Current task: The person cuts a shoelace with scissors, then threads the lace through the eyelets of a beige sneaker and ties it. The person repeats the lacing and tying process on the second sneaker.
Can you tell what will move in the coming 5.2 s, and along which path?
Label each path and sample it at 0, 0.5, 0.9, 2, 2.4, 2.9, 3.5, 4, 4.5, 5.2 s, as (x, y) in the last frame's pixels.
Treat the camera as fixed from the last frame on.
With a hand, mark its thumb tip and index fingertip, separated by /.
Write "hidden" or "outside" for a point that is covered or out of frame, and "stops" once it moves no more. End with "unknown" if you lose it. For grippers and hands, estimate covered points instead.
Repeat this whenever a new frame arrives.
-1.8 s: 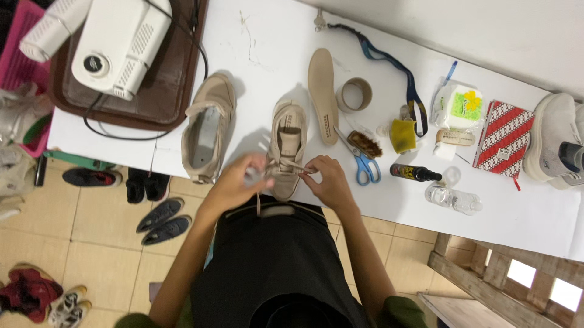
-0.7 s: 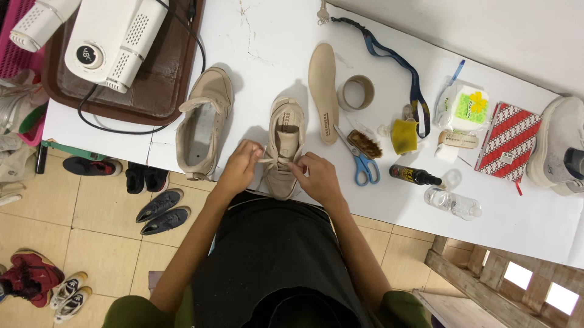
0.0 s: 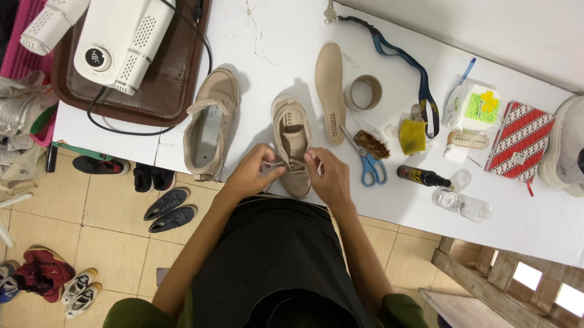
beige shoelace: (290, 166) (279, 159) (268, 170) (290, 169) (297, 168) (297, 166) (291, 163) (310, 162) (290, 164) (294, 165)
left hand: (283, 171)/(272, 161) (272, 165)/(265, 157) (267, 176)/(265, 162) (231, 169)/(238, 167) (285, 182)/(296, 158) (297, 173)/(299, 167) (282, 157)/(287, 154) (292, 170)/(285, 165) (281, 169)/(272, 170) (278, 167)/(277, 171)
right hand: (305, 155)/(307, 157) (297, 150)/(297, 150) (272, 166)/(274, 162) (333, 169)/(336, 167) (303, 169)/(304, 166) (300, 169)/(299, 166) (313, 153)/(308, 141) (361, 182)/(355, 172) (300, 165)/(308, 152) (320, 171)/(328, 172)

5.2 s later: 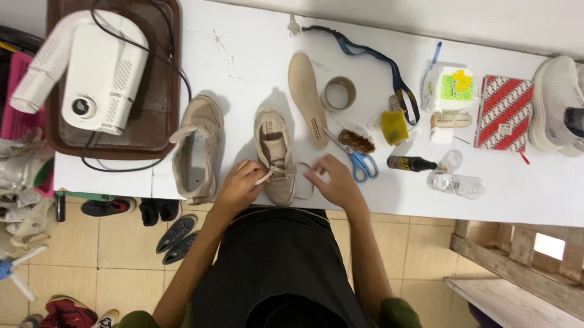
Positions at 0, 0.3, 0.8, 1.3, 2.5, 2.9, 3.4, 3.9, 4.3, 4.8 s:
beige shoelace: (279, 173) (277, 174) (275, 172) (271, 176) (252, 276) (248, 269) (250, 260) (254, 250) (261, 274) (272, 176)
left hand: (265, 178)/(264, 181) (263, 176)/(266, 180) (265, 167)/(258, 171) (237, 187)/(234, 197) (262, 172)/(245, 156) (270, 171)/(251, 164) (281, 176)/(266, 156) (288, 161)/(272, 144) (278, 222)/(237, 220) (279, 147)/(275, 134)
right hand: (304, 175)/(313, 174) (303, 181)/(312, 188) (284, 168)/(291, 168) (300, 193)/(296, 187) (357, 158)/(358, 146) (361, 153)/(356, 147) (373, 154)/(358, 144) (380, 137)/(370, 140) (386, 120)/(373, 127) (296, 178)/(295, 170)

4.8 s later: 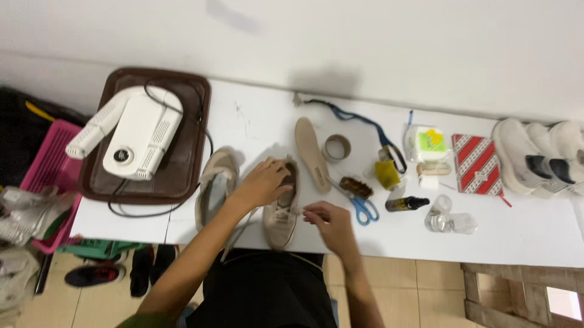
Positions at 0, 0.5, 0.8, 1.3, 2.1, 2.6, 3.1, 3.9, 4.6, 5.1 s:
beige lace-up sneaker: (281, 205) (284, 203) (284, 201) (283, 200) (284, 191) (284, 191) (284, 191) (284, 191) (285, 198) (283, 196)
left hand: (290, 187)/(286, 177) (293, 191)/(299, 186) (292, 190)/(304, 186) (296, 189)/(297, 192) (263, 232)/(259, 231) (271, 211)/(267, 223) (273, 221)/(279, 231) (270, 225)/(273, 237) (283, 214)/(274, 209) (275, 210)/(274, 209)
right hand: (306, 214)/(305, 207) (298, 209)/(295, 208) (295, 208)/(294, 210) (284, 204)/(282, 208) (299, 216)/(302, 211) (299, 213)/(298, 211) (279, 219)/(270, 200) (307, 220)/(310, 221) (287, 214)/(290, 203) (283, 206)/(277, 203)

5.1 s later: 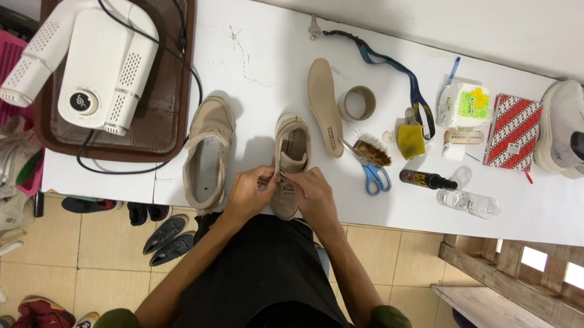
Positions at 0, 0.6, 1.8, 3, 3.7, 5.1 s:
beige shoelace: (284, 182) (284, 180) (285, 183) (286, 207) (287, 200) (290, 188)
left hand: (280, 177)/(279, 176) (280, 178)/(277, 168) (275, 179)/(270, 182) (299, 221)/(301, 205) (286, 230)/(285, 221) (277, 182)/(280, 183)
right hand: (291, 178)/(284, 175) (288, 170)/(282, 170) (290, 182)/(287, 171) (298, 226)/(292, 225) (278, 217)/(279, 215) (294, 169)/(298, 164)

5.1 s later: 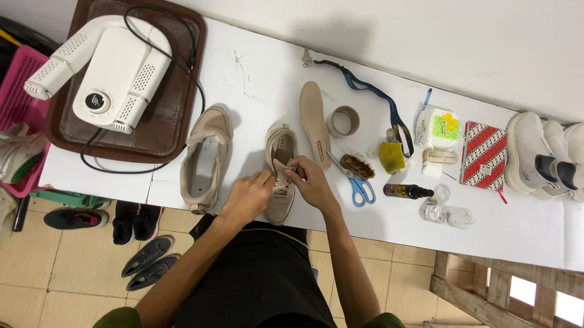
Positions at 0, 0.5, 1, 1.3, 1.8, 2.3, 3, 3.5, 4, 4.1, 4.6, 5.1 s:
left hand: (269, 185)/(271, 186) (287, 182)/(283, 159) (280, 186)/(277, 175) (276, 193)/(281, 173) (267, 171)/(266, 161) (283, 204)/(295, 183) (275, 231)/(290, 201) (276, 209)/(282, 202) (284, 178)/(278, 183) (284, 177)/(278, 182) (289, 178)/(285, 183) (286, 180)/(283, 181)
right hand: (285, 171)/(288, 168) (285, 170)/(288, 168) (285, 185)/(289, 180) (322, 193)/(318, 185) (287, 187)/(290, 186) (292, 207)/(295, 202) (281, 223)/(284, 221) (288, 206)/(288, 206) (296, 170)/(293, 173) (298, 166)/(298, 175) (292, 182)/(295, 181) (294, 182)/(294, 180)

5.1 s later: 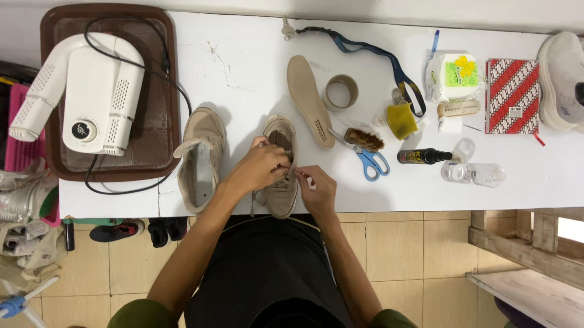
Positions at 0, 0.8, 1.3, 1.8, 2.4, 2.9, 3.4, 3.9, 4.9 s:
beige shoelace: (286, 179) (282, 179) (285, 179) (286, 176) (283, 177) (281, 196) (289, 250) (294, 257) (284, 198)
left hand: (287, 170)/(283, 171) (286, 161)/(288, 152) (291, 166)/(298, 154) (288, 162)/(293, 150) (266, 172)/(265, 179) (205, 245)/(234, 245) (283, 202)/(271, 183) (289, 174)/(272, 166) (295, 157)/(289, 150)
right hand: (295, 171)/(295, 169) (291, 170)/(297, 174) (301, 170)/(303, 168) (303, 175)/(306, 176) (296, 171)/(300, 171) (327, 215)/(317, 207) (348, 165)/(354, 165) (366, 149)/(358, 135) (325, 166)/(327, 166)

